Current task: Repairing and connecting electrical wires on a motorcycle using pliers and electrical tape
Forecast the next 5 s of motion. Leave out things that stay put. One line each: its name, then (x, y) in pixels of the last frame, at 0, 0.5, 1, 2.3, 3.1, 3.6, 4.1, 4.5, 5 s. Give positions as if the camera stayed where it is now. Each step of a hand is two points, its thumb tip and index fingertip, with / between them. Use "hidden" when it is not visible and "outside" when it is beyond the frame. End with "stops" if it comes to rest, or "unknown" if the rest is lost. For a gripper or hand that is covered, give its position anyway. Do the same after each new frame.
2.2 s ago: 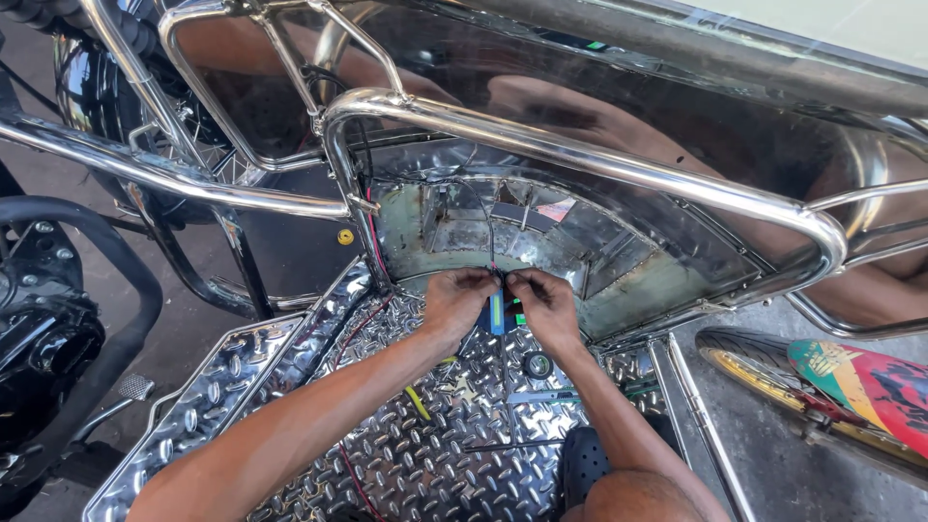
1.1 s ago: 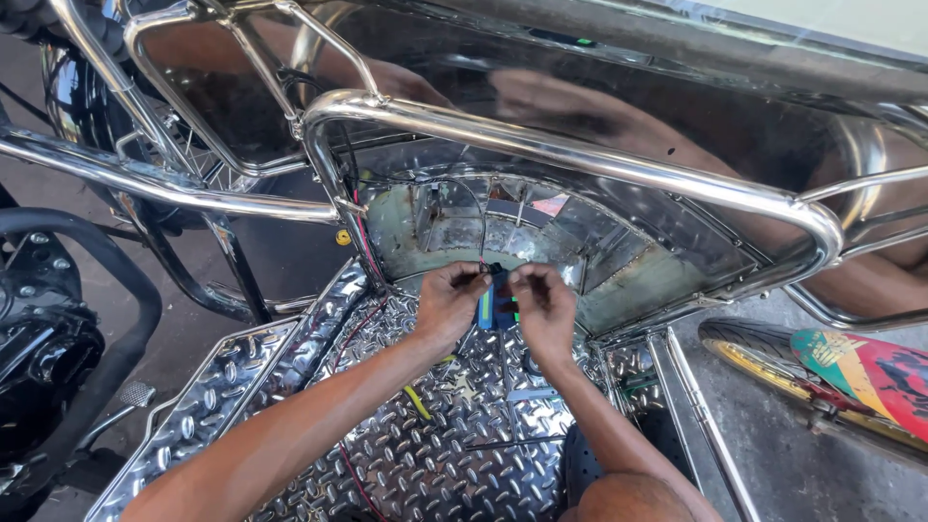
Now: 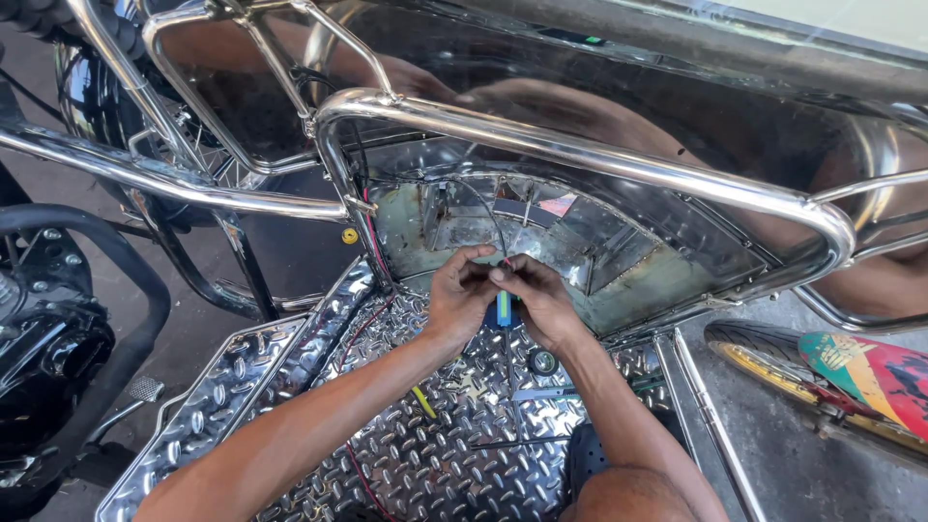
black electrical tape roll: (542, 362) (542, 362) (542, 362) (542, 362) (542, 362) (542, 362) (541, 364) (521, 334) (456, 296)
light blue LED strip module: (503, 307) (501, 312) (491, 314) (479, 310) (465, 315) (457, 319) (448, 323) (441, 326) hidden
thin black electrical wire: (497, 228) (495, 238) (489, 232) (483, 238) (468, 242) (466, 229) (458, 237) (449, 237) (460, 234)
left hand: (502, 275)/(494, 249) (508, 275)/(505, 267) (506, 271)/(516, 281) (485, 295)/(492, 282) (469, 291)/(475, 297) (468, 282)/(478, 292) (454, 285)/(464, 292) (437, 284)/(453, 292) (439, 300)/(435, 273)
right hand: (495, 270)/(502, 274) (508, 276)/(507, 277) (509, 277)/(503, 281) (500, 414)/(504, 421) (499, 389)/(503, 387) (463, 267)/(464, 268) (538, 372)/(542, 364) (533, 329)/(525, 326) (473, 289)/(465, 287)

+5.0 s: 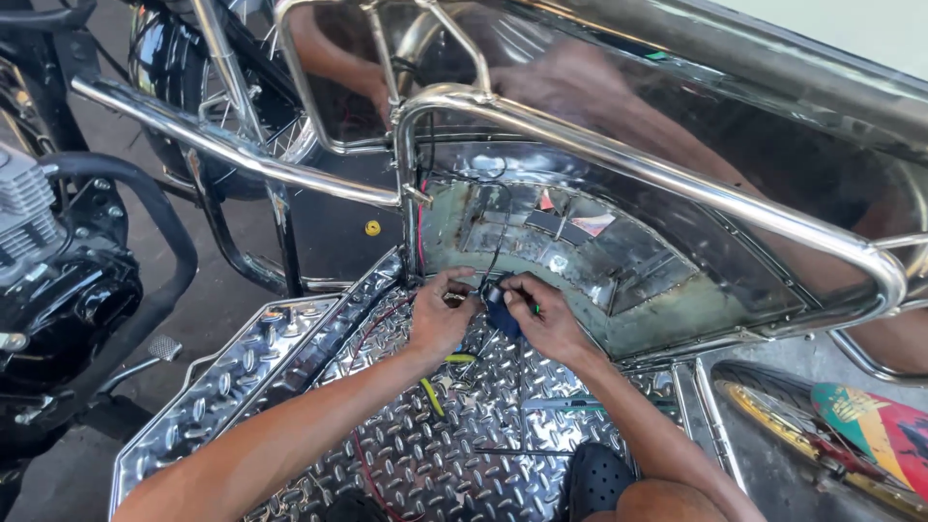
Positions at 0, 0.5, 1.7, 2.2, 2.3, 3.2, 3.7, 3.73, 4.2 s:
black electrical tape roll: (494, 294) (492, 290) (479, 265) (464, 273) (466, 276) (513, 281) (490, 272) (490, 272) (501, 300)
left hand: (472, 297)/(471, 271) (480, 299)/(482, 287) (486, 284)/(485, 280) (490, 290)/(457, 265) (490, 292)/(460, 264) (503, 297)/(497, 288) (490, 294)/(491, 291) (490, 296)/(491, 290) (492, 296)/(454, 272)
right hand: (508, 291)/(500, 288) (509, 282)/(498, 281) (493, 276)/(489, 267) (507, 273)/(492, 243) (506, 281)/(505, 237) (503, 304)/(506, 294) (496, 284)/(495, 282) (496, 283)/(495, 279) (513, 264)/(491, 243)

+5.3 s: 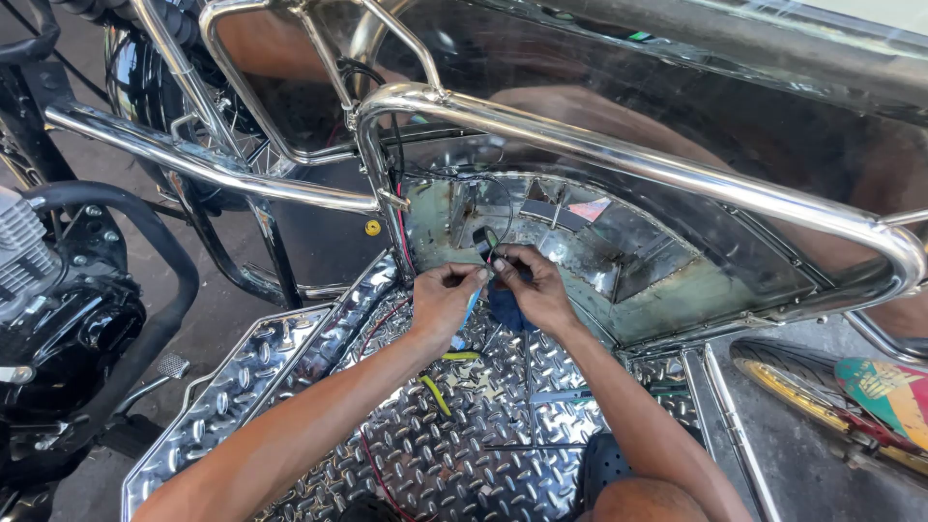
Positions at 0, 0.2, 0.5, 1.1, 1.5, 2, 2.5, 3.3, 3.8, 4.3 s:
black electrical tape roll: (486, 242) (469, 269) (501, 269) (506, 282) (496, 274) (484, 234) (503, 258) (516, 262) (523, 258) (556, 352)
left hand: (485, 273)/(488, 271) (488, 280)/(488, 276) (477, 277)/(486, 277) (493, 280)/(498, 281) (479, 273)/(490, 278) (495, 275)/(502, 276) (497, 274)/(501, 272) (495, 272)/(496, 266) (505, 247)/(512, 252) (515, 246)/(515, 246)
right hand: (498, 261)/(496, 250) (505, 250)/(494, 232) (503, 271)/(511, 237) (519, 252)/(511, 216) (511, 266)/(506, 252) (504, 254)/(499, 242) (506, 267)/(522, 230) (513, 259)/(508, 246) (515, 262)/(513, 252) (528, 371)/(528, 357)

